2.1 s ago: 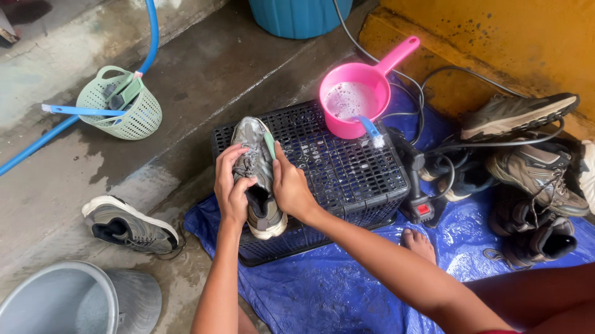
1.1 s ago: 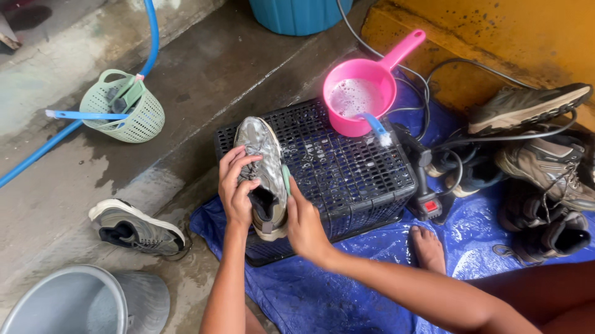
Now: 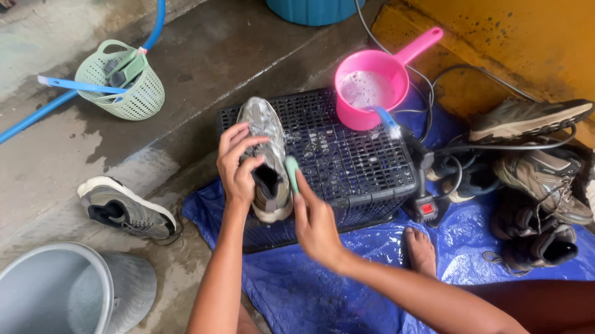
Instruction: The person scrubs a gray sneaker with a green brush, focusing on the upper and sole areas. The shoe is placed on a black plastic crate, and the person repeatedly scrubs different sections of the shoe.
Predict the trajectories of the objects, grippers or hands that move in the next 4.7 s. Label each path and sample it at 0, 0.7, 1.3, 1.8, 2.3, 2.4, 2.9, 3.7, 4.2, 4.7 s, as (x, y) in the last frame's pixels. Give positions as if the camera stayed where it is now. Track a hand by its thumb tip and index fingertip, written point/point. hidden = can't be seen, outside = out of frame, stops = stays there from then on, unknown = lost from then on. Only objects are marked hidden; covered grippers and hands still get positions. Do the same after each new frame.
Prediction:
gray sneaker: (266, 160) (267, 145) (280, 122) (271, 139) (269, 141) (268, 137) (283, 137) (276, 155) (272, 160) (278, 174)
green scrub brush: (293, 174) (310, 144) (294, 162) (299, 147) (292, 147) (294, 164) (312, 117) (309, 149) (330, 85) (347, 81)
left hand: (261, 158)/(266, 138) (296, 202)/(278, 172) (278, 172)/(282, 133) (299, 183)/(279, 117) (291, 185)/(276, 121) (292, 189)/(276, 118) (278, 167)/(254, 127) (267, 189)/(285, 122) (287, 167)/(243, 147) (282, 147)/(259, 116)
right hand: (301, 199)/(297, 172) (314, 157)/(315, 142) (297, 187)/(298, 159) (302, 166)/(303, 144) (296, 169)/(299, 145) (300, 192)/(300, 164) (310, 137)/(313, 111) (312, 181)/(311, 151) (324, 117)/(337, 84) (339, 96)/(347, 92)

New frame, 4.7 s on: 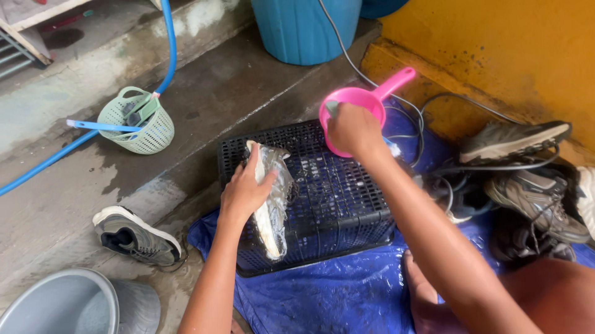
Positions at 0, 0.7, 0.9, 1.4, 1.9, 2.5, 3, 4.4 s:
green scrub brush: (334, 110) (276, 150) (270, 152) (261, 153) (268, 152) (273, 143) (259, 141) (280, 172)
left hand: (274, 172)/(254, 145) (265, 175)/(250, 139) (265, 178)/(256, 140) (258, 182)/(247, 139) (260, 177)/(249, 138) stops
right hand: (327, 124)/(335, 120) (276, 165)/(277, 151) (272, 174)/(275, 151) (264, 175)/(266, 153) (269, 172)/(273, 152) (280, 160)/(276, 143) (266, 157)/(265, 140) (282, 191)/(284, 170)

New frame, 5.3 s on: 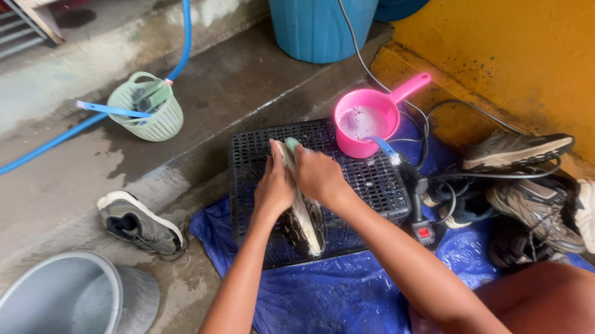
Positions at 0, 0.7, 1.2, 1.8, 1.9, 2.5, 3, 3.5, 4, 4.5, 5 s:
green scrub brush: (293, 148) (301, 167) (305, 163) (311, 162) (303, 146) (308, 144) (305, 145) (291, 142) (287, 137) (284, 140) (287, 147)
left hand: (288, 171)/(273, 138) (306, 204)/(287, 148) (315, 204)/(279, 144) (314, 211)/(286, 147) (314, 213)/(288, 150) (315, 215)/(285, 146) (314, 212)/(280, 143) (313, 211)/(274, 143) (312, 210)/(273, 142) (317, 209)/(272, 143) (306, 217)/(272, 151)
right hand: (299, 165)/(298, 151) (302, 196)/(311, 173) (312, 178)/(310, 167) (315, 176)/(314, 163) (307, 159)/(306, 145) (310, 150)/(310, 146) (305, 148)/(305, 146) (295, 147)/(298, 150) (291, 144)/(292, 144) (289, 158)/(292, 142) (290, 167)/(295, 149)

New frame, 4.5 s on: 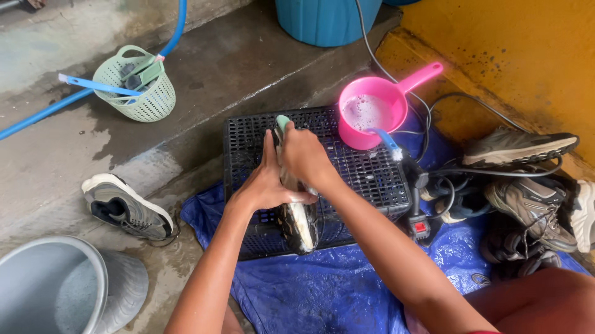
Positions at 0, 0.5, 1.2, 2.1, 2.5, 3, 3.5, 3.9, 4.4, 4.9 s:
green scrub brush: (284, 125) (287, 133) (281, 146) (289, 147) (286, 140) (285, 131) (285, 128) (282, 121) (290, 126) (290, 137)
left hand: (317, 201)/(271, 128) (305, 209)/(270, 136) (305, 209)/(270, 136) (305, 208)/(269, 136) (306, 209)/(269, 137) (306, 208)/(269, 137) (307, 208)/(270, 136) (308, 206)/(272, 136) (308, 206)/(281, 131) (308, 207)/(284, 131)
right hand: (288, 145)/(292, 128) (290, 154)/(295, 136) (277, 189)/(295, 147) (299, 167)/(301, 148) (292, 154)/(294, 149) (290, 146)/(294, 136) (290, 141)/(295, 138) (288, 133)/(291, 133) (296, 133)/(299, 132) (292, 148)/(296, 144)

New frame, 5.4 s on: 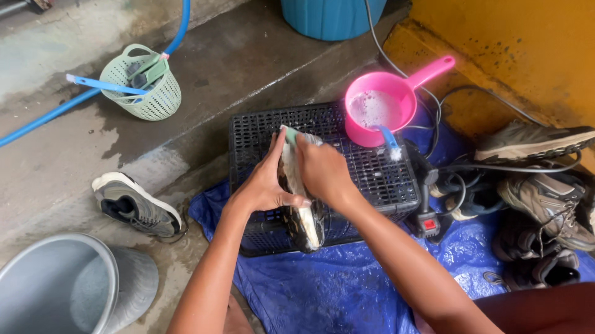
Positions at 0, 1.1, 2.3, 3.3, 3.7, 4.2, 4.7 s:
gray sneaker: (298, 189) (303, 187) (292, 156) stops
green scrub brush: (293, 139) (302, 127) (327, 132) (325, 131) (315, 112) stops
left hand: (312, 205)/(285, 126) (314, 206)/(288, 127) (307, 178)/(300, 123) stops
right hand: (299, 150)/(300, 145) (309, 132)/(304, 128) (329, 144)/(325, 131) (330, 141)/(323, 136) (319, 118)/(312, 120) (320, 117)/(314, 115) (320, 119)/(316, 120)

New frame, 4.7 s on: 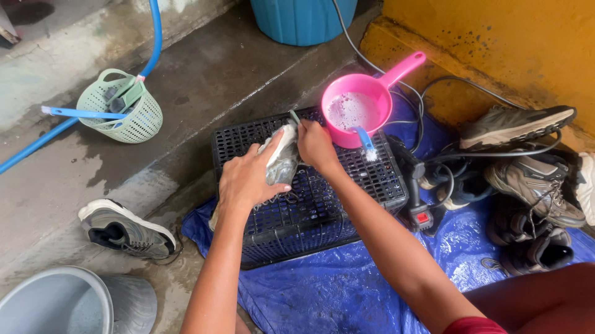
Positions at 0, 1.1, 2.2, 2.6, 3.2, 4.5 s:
gray sneaker: (272, 165) (272, 165) (283, 186) (282, 191) (283, 189) (281, 195)
green scrub brush: (296, 119) (309, 142) (301, 139) (279, 124) (278, 159) (265, 123)
left hand: (288, 189)/(280, 129) (287, 187)/(281, 126) (294, 186)/(264, 130) (267, 168)/(257, 135) (264, 159)/(254, 138) (261, 169)/(249, 141)
right hand: (300, 125)/(296, 126) (315, 149)/(314, 154) (309, 154)/(305, 143) (285, 137)/(286, 125) (282, 181)/(285, 161) (271, 143)/(275, 129)

